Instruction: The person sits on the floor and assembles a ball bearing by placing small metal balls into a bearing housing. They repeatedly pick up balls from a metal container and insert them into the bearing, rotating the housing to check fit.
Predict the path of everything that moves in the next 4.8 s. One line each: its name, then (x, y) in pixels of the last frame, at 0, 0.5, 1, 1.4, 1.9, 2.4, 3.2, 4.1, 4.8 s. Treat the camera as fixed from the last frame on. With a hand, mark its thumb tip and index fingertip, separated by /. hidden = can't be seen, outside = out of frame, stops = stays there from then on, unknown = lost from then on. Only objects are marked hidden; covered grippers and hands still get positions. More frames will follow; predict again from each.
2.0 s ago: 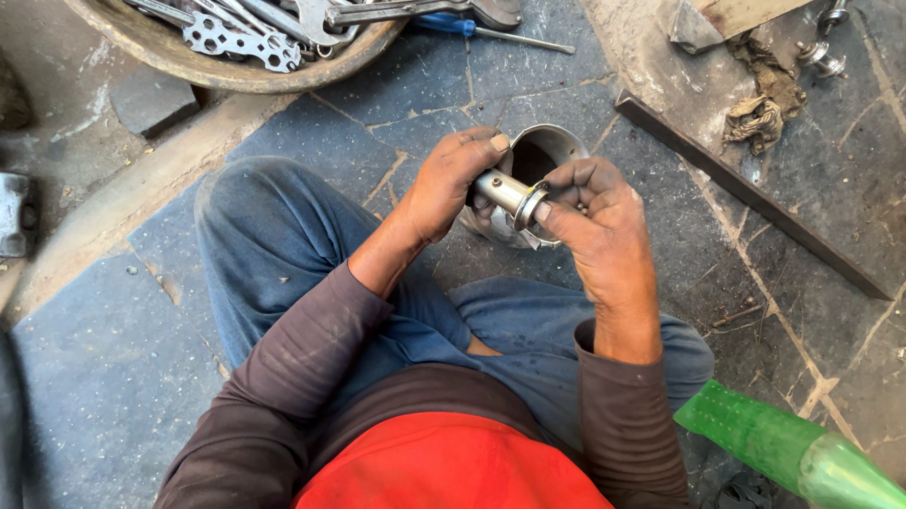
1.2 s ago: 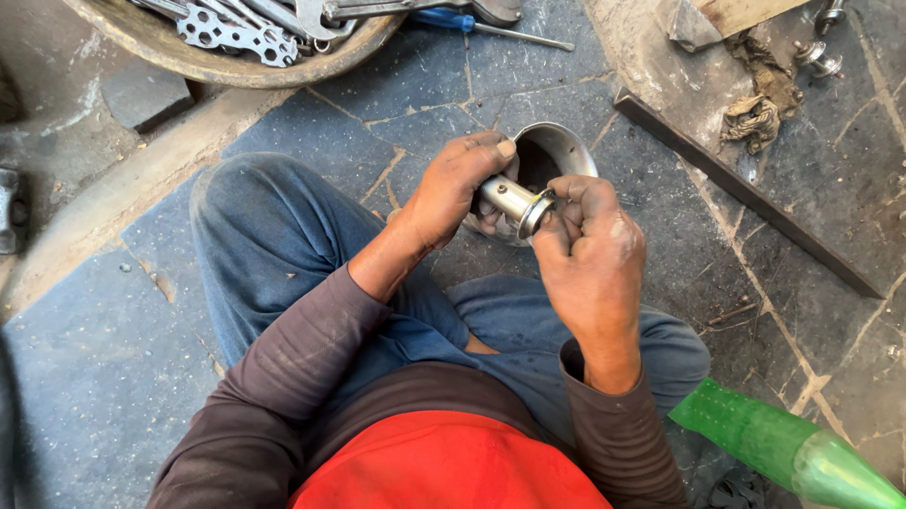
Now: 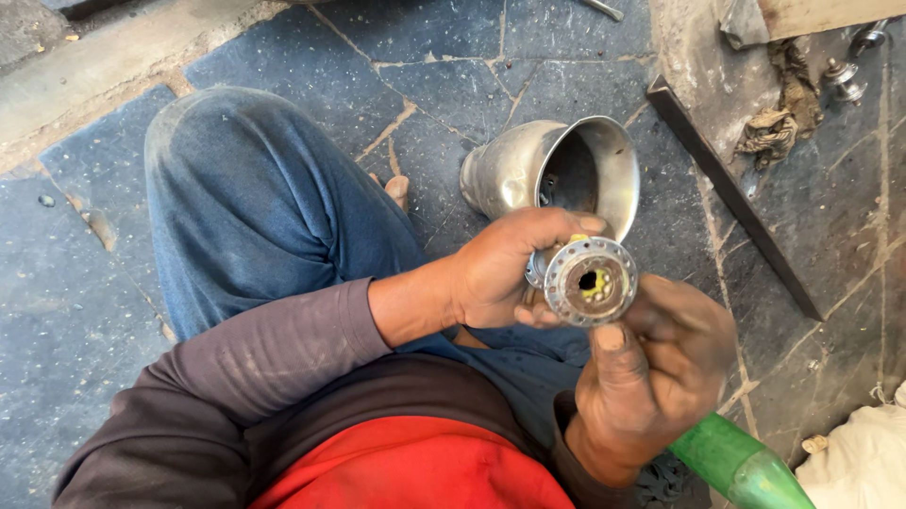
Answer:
silver flanged bearing hub: (583, 279) (573, 245) (567, 256) (557, 246) (528, 311) (536, 322) (582, 289) (564, 269) (532, 236)
left hand: (584, 223)/(594, 261) (555, 175)/(565, 212) (575, 200)/(584, 240) (570, 206)/(591, 261) (592, 260)/(550, 300) (599, 261)/(561, 306) (591, 232)/(582, 273) (574, 213)/(571, 257) (542, 173)/(536, 217)
right hand: (608, 328)/(655, 299) (570, 344)/(612, 275) (604, 336)/(633, 321) (599, 329)/(633, 300) (565, 372)/(611, 337) (569, 366)/(615, 336) (618, 329)/(646, 307) (594, 315)/(607, 297) (646, 309)/(645, 251)

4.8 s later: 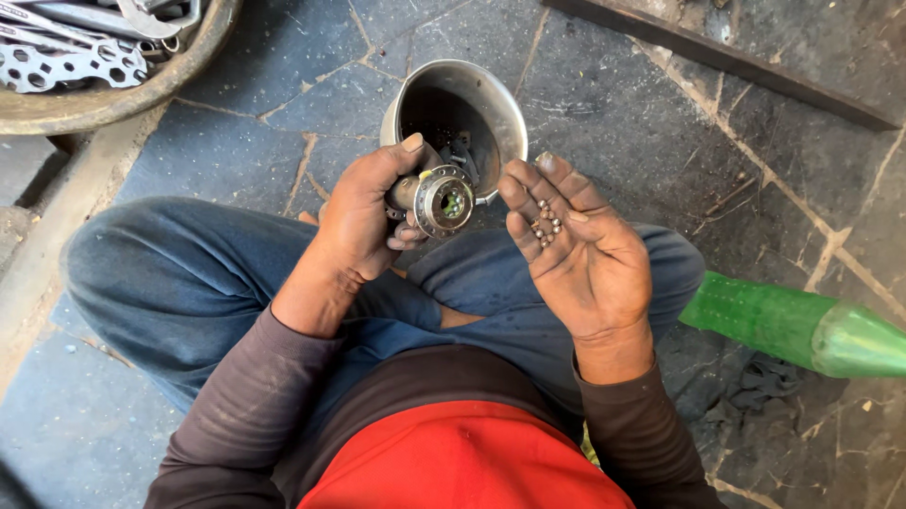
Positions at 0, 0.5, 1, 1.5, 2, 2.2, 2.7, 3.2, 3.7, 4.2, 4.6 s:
silver flanged bearing hub: (432, 198) (432, 200) (434, 203) (423, 205) (436, 186) (427, 174) (437, 187) (442, 196) (449, 207) (453, 210) (447, 203)
handful of small steel balls: (545, 225) (543, 228) (542, 229) (540, 213) (523, 208) (522, 206) hidden hidden hidden hidden hidden
left hand: (407, 136)/(426, 179) (408, 138)/(428, 184) (414, 136)/(440, 192) (416, 135)/(440, 181) (405, 126)/(429, 174) (403, 123)/(431, 173) (408, 120)/(429, 178) (421, 133)/(433, 181) (436, 146)/(442, 200) (433, 142)/(439, 192) (430, 142)/(450, 199)
right hand: (575, 215)/(547, 159) (578, 189)/(540, 166) (573, 203)/(554, 174) (555, 199)/(552, 184) (537, 183)/(541, 166) (536, 176)/(535, 159) (478, 184)/(484, 172) (475, 203)/(490, 181) (494, 203)/(484, 176) (487, 214)/(495, 177) (473, 245)/(485, 160)

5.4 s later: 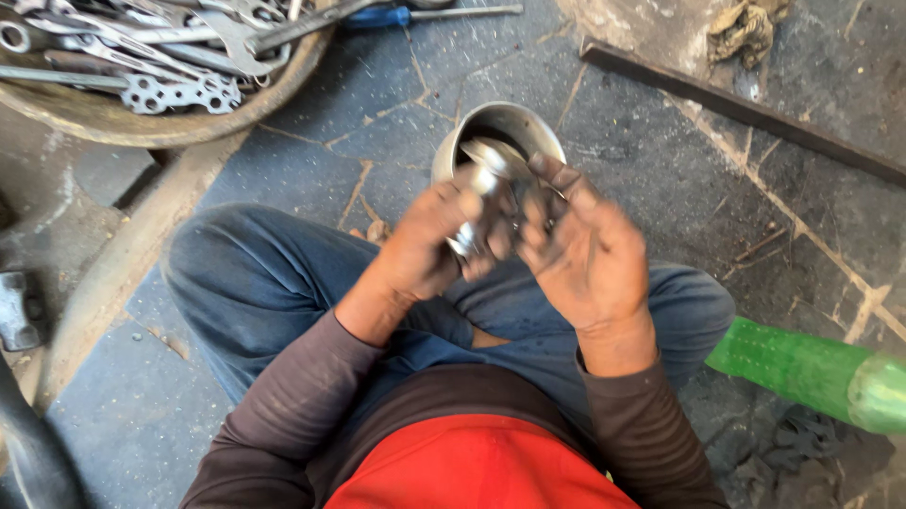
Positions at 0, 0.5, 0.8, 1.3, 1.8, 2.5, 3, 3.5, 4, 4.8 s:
silver flanged bearing hub: (474, 198) (429, 157) (421, 147) (418, 143) (412, 135) (421, 142) (428, 141) (418, 140) stops
handful of small steel balls: (549, 222) (541, 231) (535, 243) (527, 256) (501, 264) hidden hidden (499, 216) (498, 219) (524, 204)
left hand: (471, 194)/(504, 198) (421, 149)/(452, 157) (410, 139)/(447, 148) (400, 134)/(443, 141) (386, 122)/(438, 126) (414, 144)/(448, 132) (411, 140)/(462, 134) (397, 134)/(452, 131) stops
right hand: (574, 200)/(536, 161) (550, 226)/(538, 178) (552, 207)/(528, 192) (535, 223)/(520, 207) (501, 230)/(491, 217) (471, 180)/(474, 183) (482, 184)/(476, 181) (545, 177)/(498, 160) (544, 188)/(500, 158) (554, 175)/(526, 142)

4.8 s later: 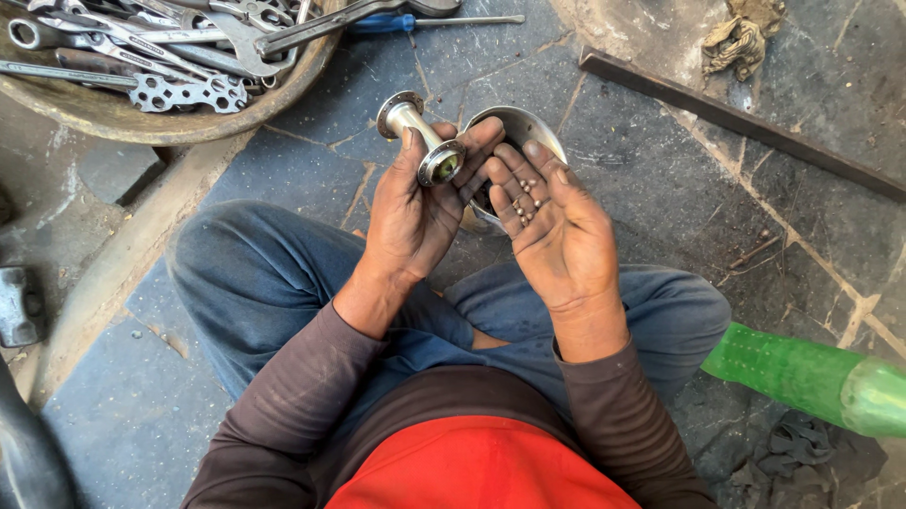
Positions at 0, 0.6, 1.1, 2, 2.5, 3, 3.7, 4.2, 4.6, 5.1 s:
silver flanged bearing hub: (420, 137) (421, 138) (418, 136) (428, 140) (446, 144) (444, 146) (362, 119) (397, 118) (362, 107) (363, 113)
steel pot container: (512, 163) (512, 163) (512, 163) (512, 163) (512, 163) (512, 163) (495, 194) (493, 222) (476, 179) (482, 183)
left hand: (403, 131)/(453, 129) (403, 131)/(454, 128) (398, 126)/(448, 128) (411, 136)/(460, 133) (446, 147)/(473, 140) (434, 141)/(475, 141) (342, 113)/(392, 114) (379, 110)/(432, 126) (352, 100)/(401, 115) (354, 102)/(397, 115)
right hand: (555, 177)/(528, 145) (560, 168)/(533, 148) (558, 161)/(540, 161) (480, 179)/(487, 164) (476, 176)/(495, 142) (478, 175)/(488, 148) (529, 216)/(543, 176) (528, 235)/(540, 198) (527, 195)/(537, 162) (464, 202)/(470, 205)

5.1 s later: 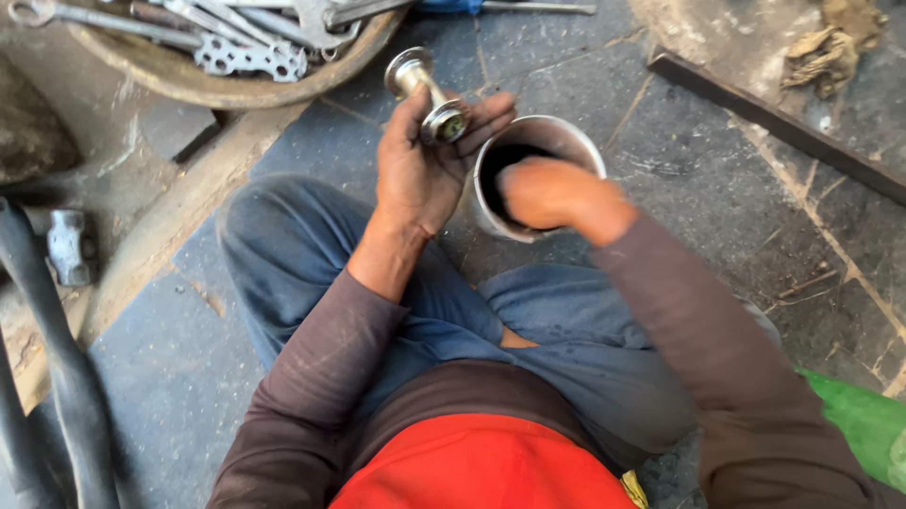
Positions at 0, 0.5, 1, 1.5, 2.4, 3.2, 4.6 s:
silver flanged bearing hub: (428, 98) (439, 102) (460, 114) (469, 118) (475, 123) (487, 133) (448, 105)
steel pot container: (537, 178) (537, 178) (554, 214) (543, 231) (539, 246) (540, 247) (537, 196)
left hand: (419, 86)/(462, 103) (426, 94)/(469, 108) (447, 102)/(492, 120) (453, 109)/(498, 127) (458, 112)/(501, 135) (473, 123)/(512, 149) (437, 97)/(476, 113)
right hand: (511, 198)/(516, 201) (550, 204)/(540, 176) (527, 237)/(527, 227) (521, 266)/(518, 257) (491, 260)/(493, 256) (492, 234)/(493, 238) (535, 195)/(517, 200)

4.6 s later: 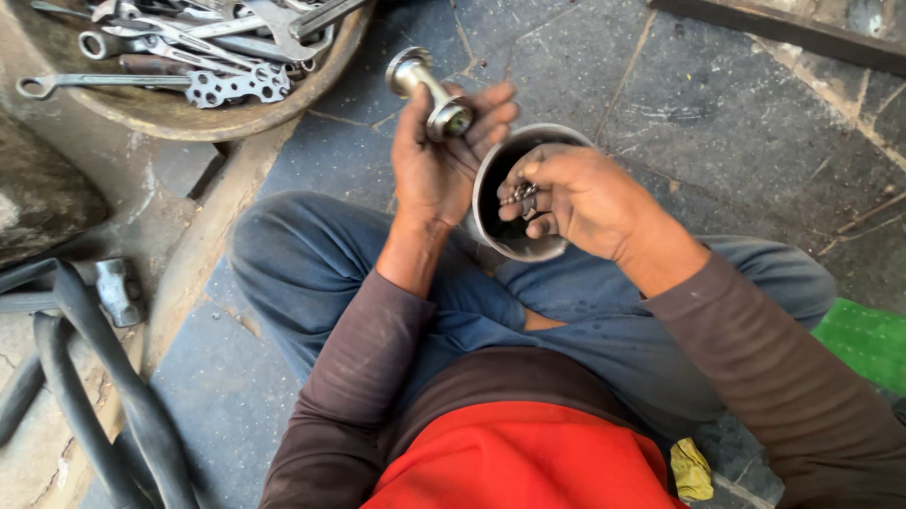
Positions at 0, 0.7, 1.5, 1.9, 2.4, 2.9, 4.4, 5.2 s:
silver flanged bearing hub: (430, 95) (403, 90) (399, 90) (396, 85) stops
handful of small steel balls: (525, 198) (517, 185) (519, 183) (527, 186) stops
left hand: (417, 89)/(460, 97) (392, 84)/(434, 85) (388, 83)/(429, 84) (378, 78)/(428, 78) stops
right hand: (536, 170)/(518, 179) (549, 176)/(517, 163) (545, 165)/(516, 159) (535, 161)/(518, 151) (551, 144)/(509, 140) (544, 161)/(511, 139) (534, 167)/(519, 146) (558, 162)/(516, 143)

